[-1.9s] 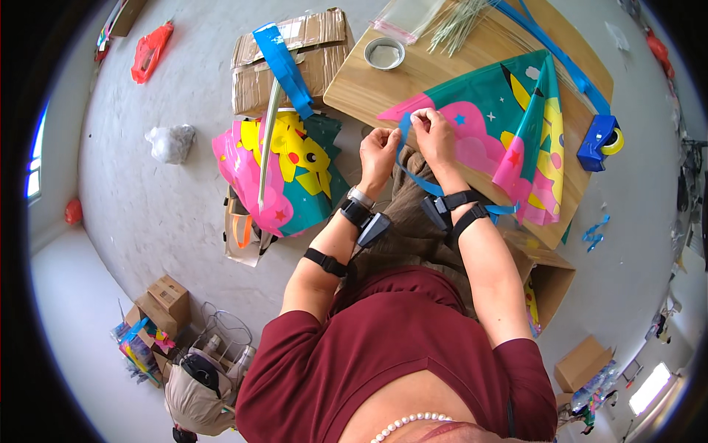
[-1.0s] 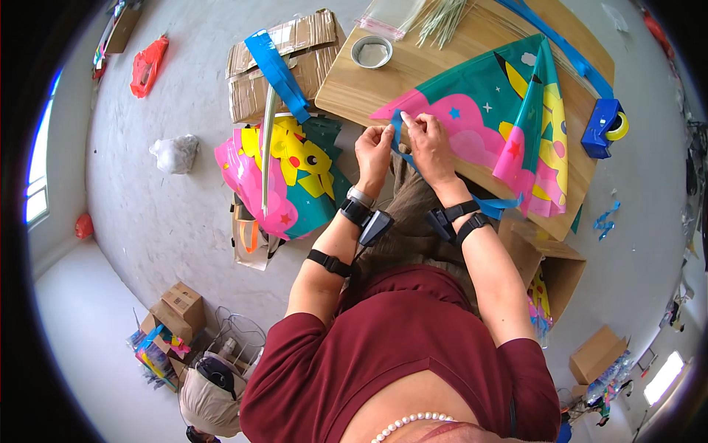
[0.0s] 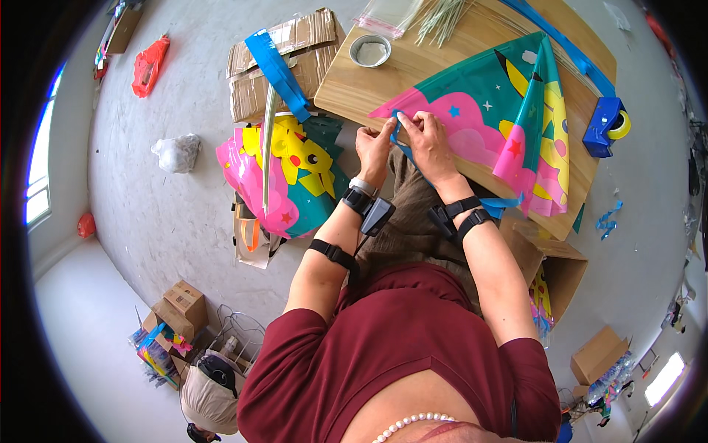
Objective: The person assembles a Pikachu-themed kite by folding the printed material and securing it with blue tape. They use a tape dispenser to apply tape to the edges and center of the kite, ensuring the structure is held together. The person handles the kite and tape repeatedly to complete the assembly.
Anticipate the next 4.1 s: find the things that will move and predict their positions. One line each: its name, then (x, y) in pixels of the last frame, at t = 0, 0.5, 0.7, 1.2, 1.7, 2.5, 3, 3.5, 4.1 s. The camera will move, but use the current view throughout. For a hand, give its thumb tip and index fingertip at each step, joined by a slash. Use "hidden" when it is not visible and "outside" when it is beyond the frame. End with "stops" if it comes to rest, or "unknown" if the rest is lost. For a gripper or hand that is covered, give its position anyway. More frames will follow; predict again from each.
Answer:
blue ribbon kite tail: (407, 154) (488, 203) (485, 204) (487, 207) (488, 205) (484, 204) (428, 182) (439, 190) (432, 188)
left hand: (393, 117)/(379, 131) (387, 118)/(378, 130) (387, 117)/(377, 130) (388, 118)/(377, 130) (389, 119)/(379, 127) (385, 118)/(376, 126) (386, 118)/(377, 125) (380, 119)/(374, 123) (375, 118)/(369, 123)
right hand: (415, 134)/(402, 114) (407, 134)/(399, 116) (408, 133)/(399, 115) (410, 135)/(400, 115) (413, 132)/(407, 108) (408, 133)/(396, 113) (415, 124)/(411, 103) (608, 147)/(607, 145) (603, 140)/(600, 143)

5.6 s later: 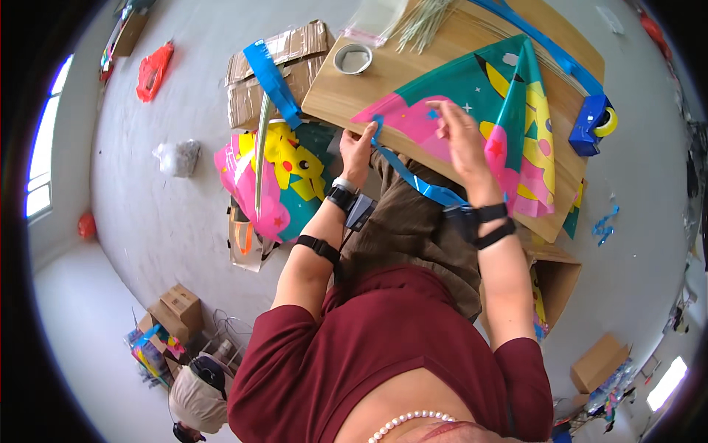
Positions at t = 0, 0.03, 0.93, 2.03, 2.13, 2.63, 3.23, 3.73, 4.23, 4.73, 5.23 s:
blue ribbon kite tail: (427, 188) (426, 188) (410, 177) (461, 202) (461, 202) (462, 202) (461, 202) (462, 203) (409, 176) (404, 173) (393, 161)
right hand: (449, 103)/(433, 105) (433, 105)/(417, 107) (396, 112)/(384, 116) (384, 119)/(386, 114) (383, 119)/(386, 114) (384, 120)/(387, 115) (383, 116)/(385, 113) (391, 118)/(385, 114) (383, 114)/(406, 87) (382, 112)/(403, 86) (386, 103)/(396, 84)

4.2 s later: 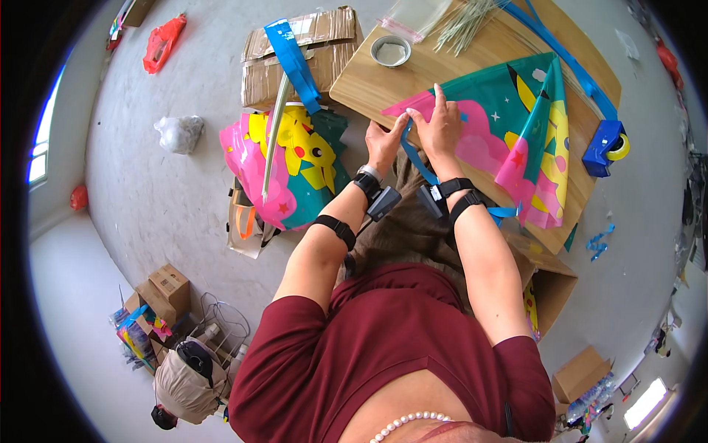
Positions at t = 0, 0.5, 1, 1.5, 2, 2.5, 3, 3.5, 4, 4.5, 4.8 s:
Pikachu kite: (509, 128) (509, 128) (514, 122) (514, 127) (512, 114) (520, 132) (538, 109) (522, 108) (520, 107) stops
blue ribbon kite tail: (427, 175) (423, 172) (414, 158) (449, 187) (461, 191) (468, 210) (474, 207) (462, 197) stops
left hand: (407, 116)/(396, 115) (405, 115)/(396, 114) (405, 115)/(395, 127) (395, 113)/(383, 99) (396, 85)/(392, 82) (361, 7)/(357, 5) (414, 32)/(412, 31) (455, 119)/(458, 99) (456, 159)/(473, 137) stops
right hand: (410, 111)/(437, 86) (409, 108)/(434, 85) (414, 100)/(427, 82) (520, 181)/(533, 180) (555, 186)/(558, 185) (614, 197)/(614, 197) (591, 188)/(597, 177) (538, 175)/(553, 167) (501, 182)/(517, 163) (487, 176)/(498, 154) (492, 184)/(496, 160)

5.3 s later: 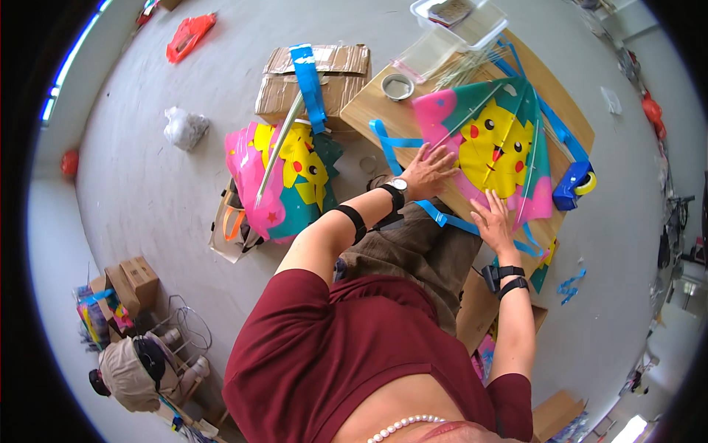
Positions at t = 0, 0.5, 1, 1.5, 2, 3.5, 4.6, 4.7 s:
left hand: (443, 190)/(459, 170) (407, 108)/(398, 96) (342, 101)/(337, 101) (316, 137)/(311, 137) (303, 137)/(307, 140) (290, 130)/(294, 134) (298, 124)/(293, 123) (298, 125)/(292, 126)
right hand: (475, 213)/(474, 195) (461, 192)/(474, 173) (464, 195)/(475, 175) unknown

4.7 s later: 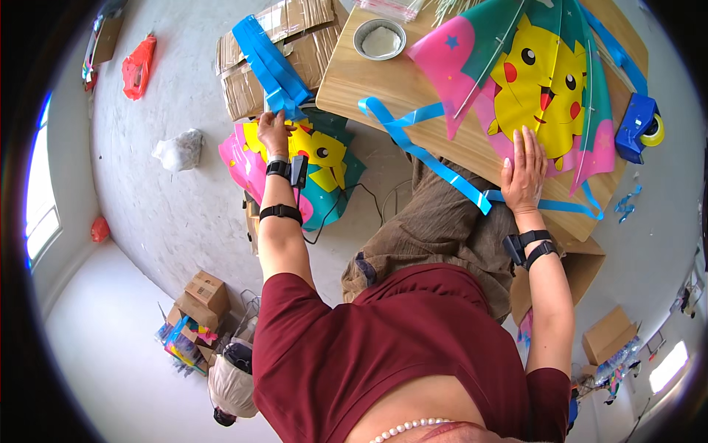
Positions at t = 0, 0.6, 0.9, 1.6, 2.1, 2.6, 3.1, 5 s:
left hand: (282, 111)/(278, 114) (272, 108)/(270, 116) (275, 108)/(274, 116) (273, 112)/(270, 118) (285, 115)/(292, 107) (281, 120)/(276, 120) (293, 115)/(285, 124) (287, 121)/(283, 123)

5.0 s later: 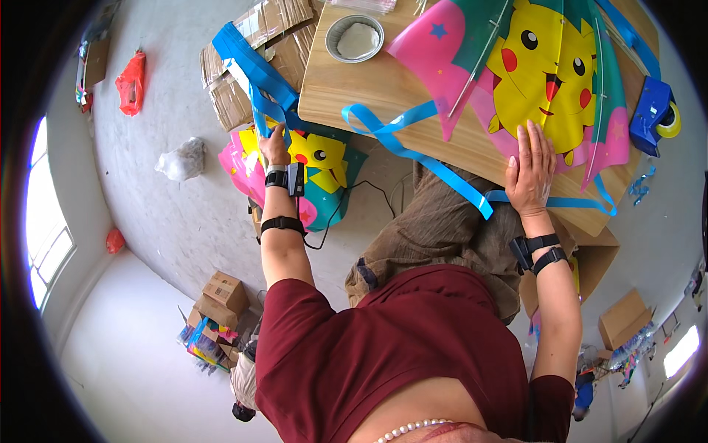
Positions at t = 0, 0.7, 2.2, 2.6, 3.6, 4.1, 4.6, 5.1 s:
blue ribbon strip: (261, 111) (273, 114) (254, 109) (255, 101) (254, 110) (239, 119) (171, 99) (208, 204)
left hand: (283, 122)/(279, 125) (300, 125)/(289, 135) (272, 125)/(273, 126) (273, 115)/(270, 120) (266, 134)/(261, 138) (247, 133)/(245, 140) (172, 100)/(185, 99) (213, 226)/(211, 212)

